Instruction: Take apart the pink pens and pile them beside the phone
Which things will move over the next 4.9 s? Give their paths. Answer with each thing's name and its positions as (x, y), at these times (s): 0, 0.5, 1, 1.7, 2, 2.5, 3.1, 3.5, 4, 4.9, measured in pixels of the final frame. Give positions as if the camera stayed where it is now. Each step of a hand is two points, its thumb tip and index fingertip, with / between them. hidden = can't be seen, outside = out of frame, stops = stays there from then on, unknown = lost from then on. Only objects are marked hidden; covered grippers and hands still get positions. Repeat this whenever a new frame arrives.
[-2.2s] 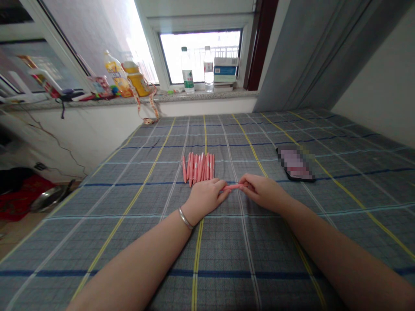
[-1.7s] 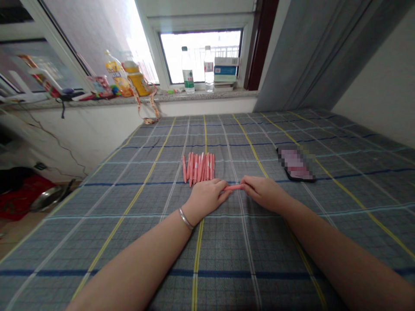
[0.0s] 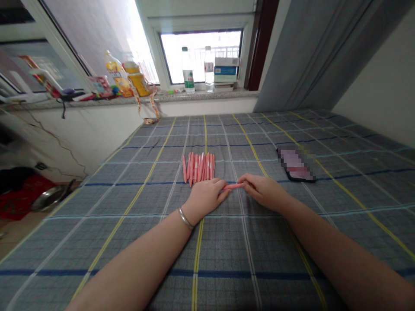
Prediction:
pink pen: (230, 187) (231, 187) (231, 188) (231, 187) (232, 188) (232, 188) (232, 187) (231, 187) (232, 188) (227, 176)
left hand: (231, 191)/(223, 190) (232, 191)/(224, 190) (232, 192)/(225, 191) (232, 191)/(224, 190) (232, 191)/(225, 190) (233, 192)/(227, 191) (232, 190)/(225, 192) (233, 191)/(225, 191) (233, 191)/(225, 192) (233, 180)/(238, 178)
right hand: (242, 184)/(239, 186) (241, 186)/(242, 189) (242, 185)/(245, 192) (241, 185)/(245, 191) (241, 185)/(246, 193) (242, 184)/(247, 195) (242, 184)/(248, 192) (242, 184)/(246, 194) (244, 184)/(251, 195) (236, 187)/(239, 196)

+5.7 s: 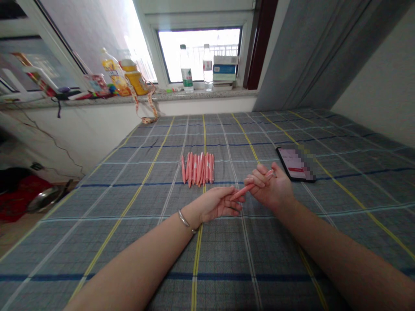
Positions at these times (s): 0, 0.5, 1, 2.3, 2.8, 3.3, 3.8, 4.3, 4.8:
pink pen: (250, 186) (255, 184) (256, 184) (255, 186) (254, 186) (254, 187) (252, 179) (272, 156) (271, 166)
left hand: (236, 189)/(243, 195) (228, 183)/(244, 192) (230, 185)/(245, 194) (232, 188)/(244, 195) (232, 189)/(243, 195) (238, 196)/(242, 197) (238, 191)/(238, 195) stops
right hand: (269, 163)/(272, 175) (272, 164)/(276, 175) (273, 163)/(274, 173) (273, 163)/(273, 173) (269, 164)/(273, 174) (270, 159)/(269, 174) (235, 190)/(233, 190) (272, 162)/(272, 154) (273, 172)/(273, 169)

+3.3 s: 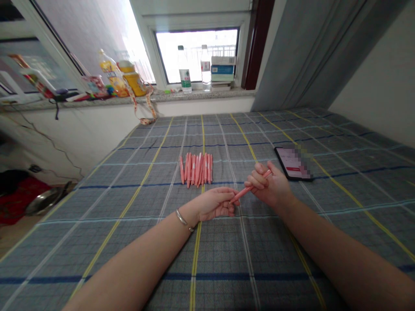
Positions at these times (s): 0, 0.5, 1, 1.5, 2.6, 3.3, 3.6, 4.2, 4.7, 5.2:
pink pen: (250, 187) (249, 179) (268, 156) (268, 166) stops
pink pen: (211, 168) (211, 168) (211, 168) (211, 168) (211, 168) (212, 167) (218, 170) (237, 184) (236, 187) (233, 189)
pink pen: hidden hidden hidden (210, 167) (210, 167) (210, 167) (216, 171) (232, 183) (213, 172) (211, 172)
left hand: (235, 196)/(239, 197) (235, 191)/(235, 195) (234, 192)/(237, 196) (234, 192)/(237, 196) (213, 183)/(216, 175) (214, 181)/(214, 181) (217, 179)/(220, 174) (226, 187)/(233, 185) (227, 193)/(232, 185) (232, 195)/(231, 187)
right hand: (266, 159)/(265, 174) (232, 190)/(231, 190) (269, 162)/(269, 154) (271, 171)/(271, 169) (253, 179)/(249, 177) (253, 179)/(250, 179) (253, 178)/(249, 177) (247, 186)/(242, 185) (244, 188)/(243, 187) (236, 190)/(238, 192)

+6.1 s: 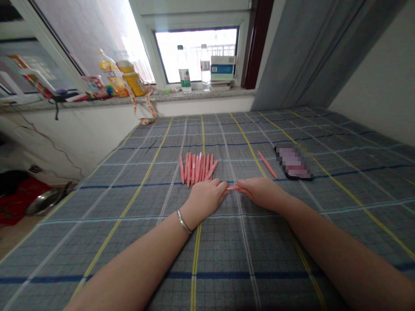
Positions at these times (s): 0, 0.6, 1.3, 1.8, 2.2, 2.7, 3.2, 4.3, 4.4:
pink pen: (233, 187) (233, 188) (232, 192) (233, 194) (232, 196) (233, 190) (231, 184) (229, 188) (229, 188)
left hand: (229, 192)/(223, 190) (229, 190)/(225, 190) (231, 194)/(222, 195) (230, 192)/(221, 196) (228, 193)/(219, 200) (231, 195)/(230, 192) (224, 188)/(222, 187) (229, 191)/(218, 191) (229, 191)/(218, 191)
right hand: (237, 190)/(241, 192) (237, 190)/(240, 194) (234, 195)/(240, 199) (232, 195)/(239, 194) (231, 199)/(238, 198) (235, 192)/(241, 193) (242, 184)/(240, 185) (239, 192)/(238, 190) (239, 190)/(237, 191)

